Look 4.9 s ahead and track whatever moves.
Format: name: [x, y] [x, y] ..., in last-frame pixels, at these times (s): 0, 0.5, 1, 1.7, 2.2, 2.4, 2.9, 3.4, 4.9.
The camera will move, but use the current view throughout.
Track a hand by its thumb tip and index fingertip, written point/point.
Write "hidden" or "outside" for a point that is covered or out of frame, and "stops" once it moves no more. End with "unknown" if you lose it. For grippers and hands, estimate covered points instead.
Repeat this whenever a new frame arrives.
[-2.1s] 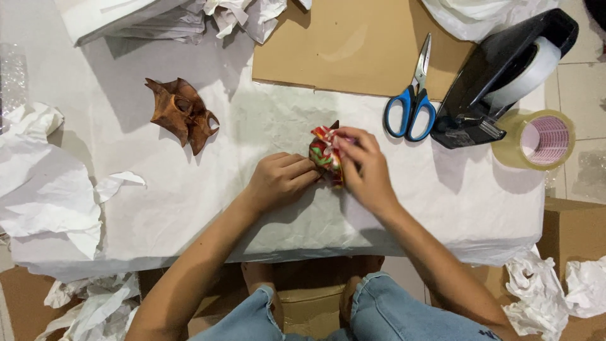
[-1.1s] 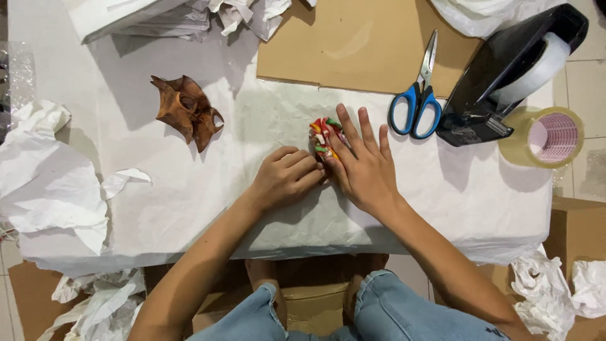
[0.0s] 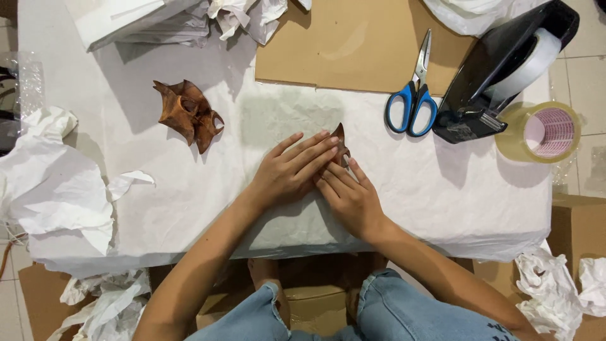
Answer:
small multicolored cloth: [322, 168] [325, 180] [331, 155] [338, 158] [353, 139] [360, 127] [336, 138] [341, 133] [353, 124]
brown pointed wooden ornament: [339, 150] [339, 148] [326, 140] [327, 152] [335, 152] [334, 147] [330, 150] [331, 148] [333, 144]
left hand: [322, 168]/[338, 150] [324, 172]/[333, 154] [332, 173]/[330, 149] [329, 169]/[324, 142] [320, 158]/[321, 151] [318, 157]/[317, 153] [320, 157]/[319, 158] stops
right hand: [322, 182]/[319, 179] [325, 179]/[323, 181] [341, 166]/[326, 167] [351, 157]/[347, 159] [367, 138]/[363, 124] [374, 130]/[372, 115] [340, 148]/[334, 139] [344, 140]/[340, 136] [351, 130]/[349, 125]

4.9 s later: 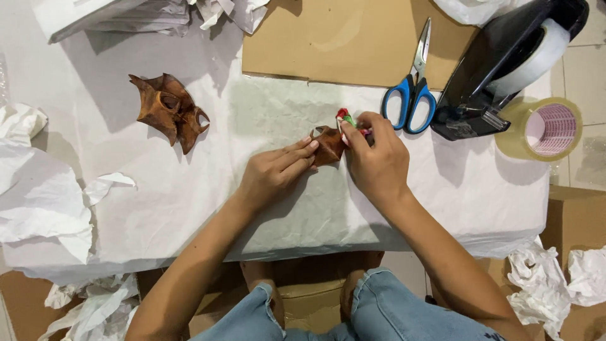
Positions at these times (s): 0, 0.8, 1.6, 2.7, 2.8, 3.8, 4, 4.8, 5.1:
small multicolored cloth: [348, 124] [332, 139] [329, 131] [339, 150] [338, 148] [338, 131] [337, 141] [352, 122] [345, 143]
right hand: [347, 130]/[345, 125] [333, 168]/[327, 134] [319, 171]/[325, 126] [339, 146]/[336, 138] [342, 141]/[338, 135] [340, 131]/[341, 126] [339, 143]/[334, 138] [360, 120]/[354, 121] [347, 144]/[343, 137]

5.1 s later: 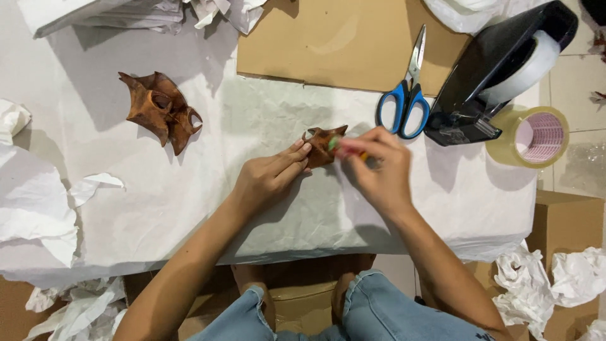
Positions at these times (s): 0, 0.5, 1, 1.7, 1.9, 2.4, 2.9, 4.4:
small multicolored cloth: [343, 148] [338, 153] [353, 124] [342, 134] [334, 149] [336, 144] [343, 135] [356, 136]
right hand: [344, 148]/[340, 141] [338, 151]/[336, 142] [353, 127]/[348, 126] [350, 138]/[340, 135] [335, 152]/[330, 148] [340, 145]/[335, 140] [349, 134]/[343, 127] [351, 140]/[348, 134]

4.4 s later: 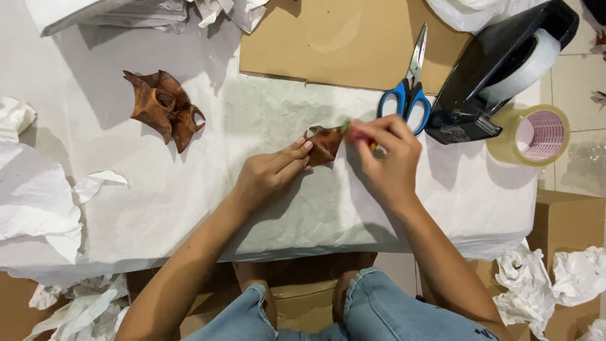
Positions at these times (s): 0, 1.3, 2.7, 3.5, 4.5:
small multicolored cloth: [355, 133] [327, 126] [337, 158] [342, 121] [319, 119]
right hand: [351, 136]/[348, 131] [332, 131]/[323, 126] [345, 161]/[334, 158] [343, 123]/[339, 126] [327, 126]/[317, 120]

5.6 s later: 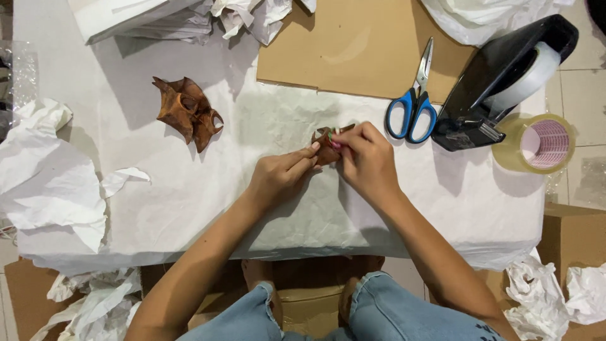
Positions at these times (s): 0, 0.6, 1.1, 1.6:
small multicolored cloth: [335, 140] [326, 129] [346, 190] [359, 159]
brown pointed wooden ornament: [327, 148] [325, 150] [333, 145] [335, 161]
left hand: [316, 162]/[314, 164] [318, 161]/[314, 162] [318, 161]/[314, 162] [336, 189]/[309, 165]
right hand: [342, 145]/[331, 138] [340, 128]/[326, 128] [357, 182]/[347, 179] [359, 159]/[352, 152]

